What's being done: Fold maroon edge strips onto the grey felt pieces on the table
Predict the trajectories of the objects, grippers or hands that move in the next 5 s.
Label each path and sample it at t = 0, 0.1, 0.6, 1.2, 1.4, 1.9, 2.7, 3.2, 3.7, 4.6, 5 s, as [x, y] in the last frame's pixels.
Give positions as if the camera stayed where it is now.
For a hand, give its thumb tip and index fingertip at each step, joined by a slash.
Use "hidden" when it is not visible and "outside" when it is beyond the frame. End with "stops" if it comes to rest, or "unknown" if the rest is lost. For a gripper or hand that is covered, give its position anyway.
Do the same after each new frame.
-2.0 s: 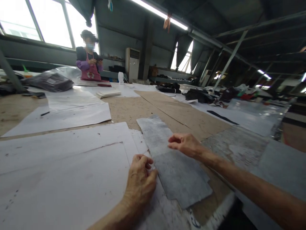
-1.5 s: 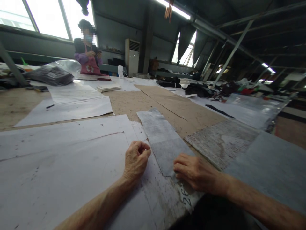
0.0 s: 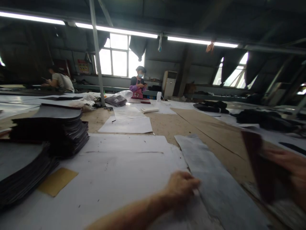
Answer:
small notched grey felt piece with maroon edge: hidden [206, 173] [129, 221] [129, 225] [128, 224] [130, 223] [132, 221] [130, 223] [118, 224] [112, 217] [111, 217]
left hand: [201, 178]/[199, 187] [171, 158]/[179, 183] [126, 196]/[133, 189] [128, 190]/[135, 193] [125, 190]/[133, 196] [125, 192]/[132, 198] [123, 194]/[133, 197] [123, 194]/[133, 198] [115, 188]/[126, 188] [99, 189]/[108, 193] [100, 193]/[107, 195]

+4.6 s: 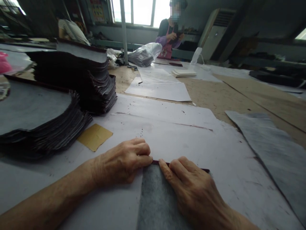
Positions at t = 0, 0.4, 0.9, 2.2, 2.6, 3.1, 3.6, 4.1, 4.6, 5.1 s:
small notched grey felt piece with maroon edge: [165, 198] [162, 196] [160, 196] [162, 175] [168, 170] [167, 158] [171, 138] [163, 134] [169, 131] [177, 128]
left hand: [141, 159]/[151, 165] [143, 164]/[151, 167] [122, 171]/[136, 182] [157, 161]/[158, 168] [153, 146]/[147, 153] [155, 137]/[147, 144] [170, 113]/[169, 108] [178, 114]/[176, 109] [169, 147]/[175, 138] [184, 142]/[178, 125]
right hand: [174, 174]/[160, 164] [167, 173]/[155, 165] [169, 168]/[150, 159] [179, 164]/[176, 168] [194, 155]/[191, 159] [196, 134]/[193, 143] [184, 144]/[183, 137] [181, 145]/[179, 139] [183, 146]/[184, 137] [296, 204]/outside

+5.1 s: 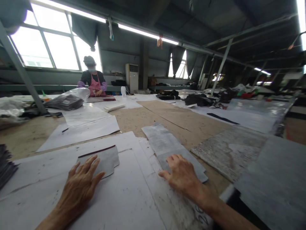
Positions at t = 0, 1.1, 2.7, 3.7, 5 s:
small notched grey felt piece with maroon edge: hidden hidden [230, 131] outside outside
left hand: [102, 173]/[100, 159] [151, 167]/[154, 167] [167, 169]/[163, 160] [97, 207]/[109, 202] [95, 212]/[106, 211]
right hand: [161, 171]/[166, 168] [169, 184]/[173, 170] [228, 106]/[220, 114] [128, 190]/[121, 185] [133, 193]/[127, 194]

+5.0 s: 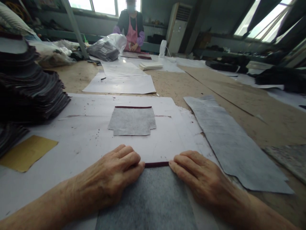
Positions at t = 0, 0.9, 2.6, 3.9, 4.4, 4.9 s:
small notched grey felt piece with maroon edge: [149, 198] [135, 208] [121, 193] [119, 166] [129, 164] [134, 120]
left hand: [135, 170]/[145, 173] [128, 169]/[144, 169] [94, 203]/[103, 202] [118, 168]/[109, 171] [102, 140]/[99, 150] [122, 104]/[120, 104]
right hand: [180, 171]/[169, 167] [155, 177]/[145, 172] [133, 172]/[109, 164] unknown

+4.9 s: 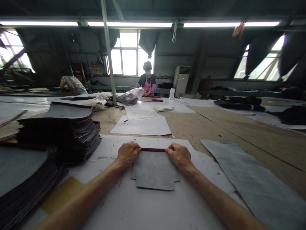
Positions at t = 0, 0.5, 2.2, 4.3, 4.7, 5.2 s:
right hand: [166, 147]/[169, 149] [167, 147]/[169, 149] outside/[280, 227] outside outside [193, 221]/[186, 216]

